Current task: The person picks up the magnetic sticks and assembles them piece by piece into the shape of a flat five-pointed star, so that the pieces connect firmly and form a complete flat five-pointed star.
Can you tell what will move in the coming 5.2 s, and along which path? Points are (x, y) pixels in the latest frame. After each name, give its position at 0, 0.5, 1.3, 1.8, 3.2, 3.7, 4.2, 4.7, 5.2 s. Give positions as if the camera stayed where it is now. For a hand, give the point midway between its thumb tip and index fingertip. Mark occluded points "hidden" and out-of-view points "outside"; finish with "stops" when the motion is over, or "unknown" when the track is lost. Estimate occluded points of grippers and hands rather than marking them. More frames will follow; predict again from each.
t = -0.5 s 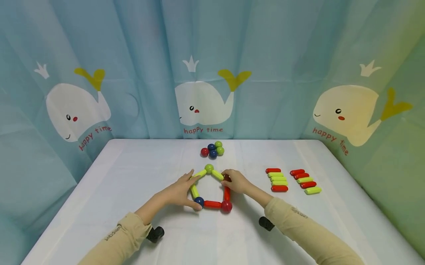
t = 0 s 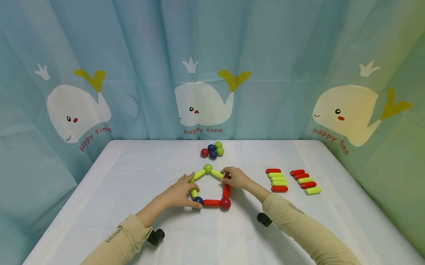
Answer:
magnetic stick and ball frame: (210, 188) (201, 192) stops
red magnetic stick: (280, 189) (280, 189) (279, 189) (278, 191) (233, 204) (233, 206) (228, 204) stops
left hand: (208, 200) (204, 204) (227, 208) (226, 209) (226, 209) (216, 209) (227, 211) stops
right hand: (229, 178) (242, 177) (291, 191) (288, 193) (245, 206) (243, 208) (240, 204) (264, 189) (286, 171)

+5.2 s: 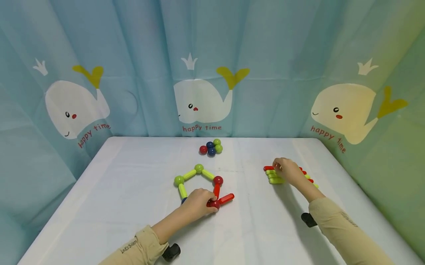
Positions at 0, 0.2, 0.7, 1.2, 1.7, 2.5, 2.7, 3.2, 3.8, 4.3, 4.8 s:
red magnetic stick: (270, 168) (271, 168) (267, 164) (251, 165) (237, 174) (228, 184) (228, 185) stops
right hand: (283, 168) (281, 166) (275, 166) (260, 166) (247, 175) (237, 185) (238, 187) (235, 183) (216, 154) (209, 151) (211, 158)

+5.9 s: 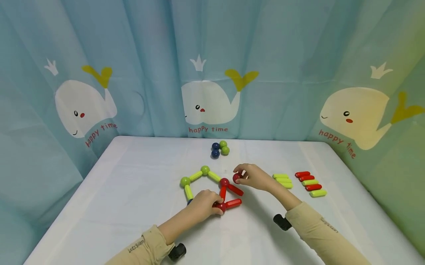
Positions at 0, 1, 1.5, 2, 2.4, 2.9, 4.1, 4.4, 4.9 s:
magnetic stick and ball frame: (205, 190) (209, 191) (211, 193) (210, 198) (207, 201) stops
red magnetic stick: (234, 204) (234, 204) (231, 211) (222, 220) (213, 224) (203, 220) (207, 221) stops
red magnetic stick: (235, 190) (235, 190) (236, 198) (232, 209) (225, 216) (218, 216) stops
red magnetic ball: (237, 178) (246, 198) (245, 210) (236, 224) (226, 232) (214, 232) (218, 231) stops
lime green magnetic stick: (286, 185) (286, 185) (286, 185) (286, 185) (284, 186) (283, 188) (236, 181) stops
left hand: (231, 210) (230, 211) (227, 213) (218, 216) (207, 217) (201, 207) (231, 202) stops
right hand: (244, 178) (252, 198) (252, 209) (271, 198) (290, 189) (290, 191) (246, 181) (243, 180) (250, 180)

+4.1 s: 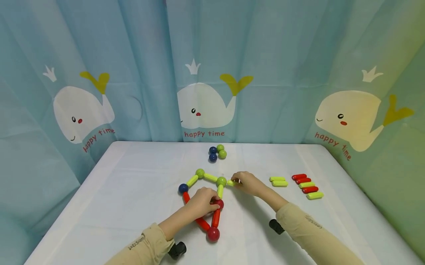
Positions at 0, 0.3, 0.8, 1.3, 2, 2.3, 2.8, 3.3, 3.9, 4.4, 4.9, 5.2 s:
red magnetic stick: (299, 177) (299, 177) (299, 177) (299, 177) (297, 177) (299, 176) (297, 176) (293, 171) (288, 166) (270, 171) (252, 183) (237, 193)
right hand: (242, 184) (239, 182) (247, 182) (256, 184) (308, 178) (313, 179) (305, 172) unknown

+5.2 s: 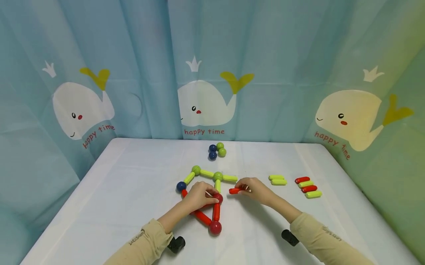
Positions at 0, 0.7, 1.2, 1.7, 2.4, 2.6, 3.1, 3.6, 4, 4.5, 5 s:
green magnetic ball: (222, 152) (222, 152) (222, 152) (222, 152) (222, 152) (222, 152) (222, 152) (223, 153) (224, 153) (232, 159) (226, 159)
right hand: (246, 191) (240, 185) (236, 180) (236, 182) (238, 168) (238, 162) (236, 155) (233, 157) (231, 156) (237, 162) (230, 160)

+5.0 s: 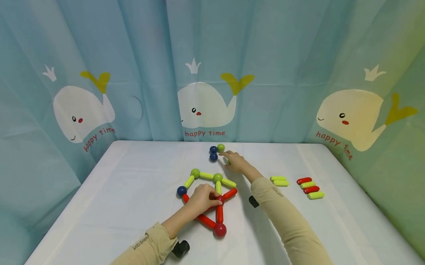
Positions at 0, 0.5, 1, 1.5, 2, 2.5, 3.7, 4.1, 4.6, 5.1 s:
magnetic stick and ball frame: (206, 199) (206, 199) (206, 198) (206, 199) (206, 199) (208, 198) (212, 206) (208, 206) (198, 206) (195, 210)
red magnetic stick: (219, 215) (219, 215) (219, 215) (219, 215) (219, 215) (219, 215) (209, 228) (197, 224) (180, 216) hidden
red magnetic ball: (220, 230) (220, 230) (220, 230) (220, 230) (220, 230) (220, 230) (198, 242) (182, 236) (171, 225) (160, 214)
lime green magnetic stick: (229, 183) (229, 183) (229, 183) (229, 183) (229, 183) (229, 183) (237, 205) (233, 212) (216, 222) (211, 228)
red magnetic stick: (230, 194) (230, 194) (230, 194) (230, 194) (230, 194) (230, 194) (231, 217) (222, 222) (201, 226) (197, 232)
blue magnetic ball: (213, 157) (215, 161) (216, 161) (232, 171) (242, 182) (240, 188) (245, 217) (236, 228) (211, 238) (203, 244)
left hand: (229, 202) (228, 202) (228, 202) (229, 201) (229, 202) (229, 201) (224, 223) (213, 223) (194, 216) (214, 220)
right hand: (231, 161) (222, 163) (223, 161) (238, 171) (249, 182) (248, 188) (253, 218) (251, 216) (262, 197) (226, 173)

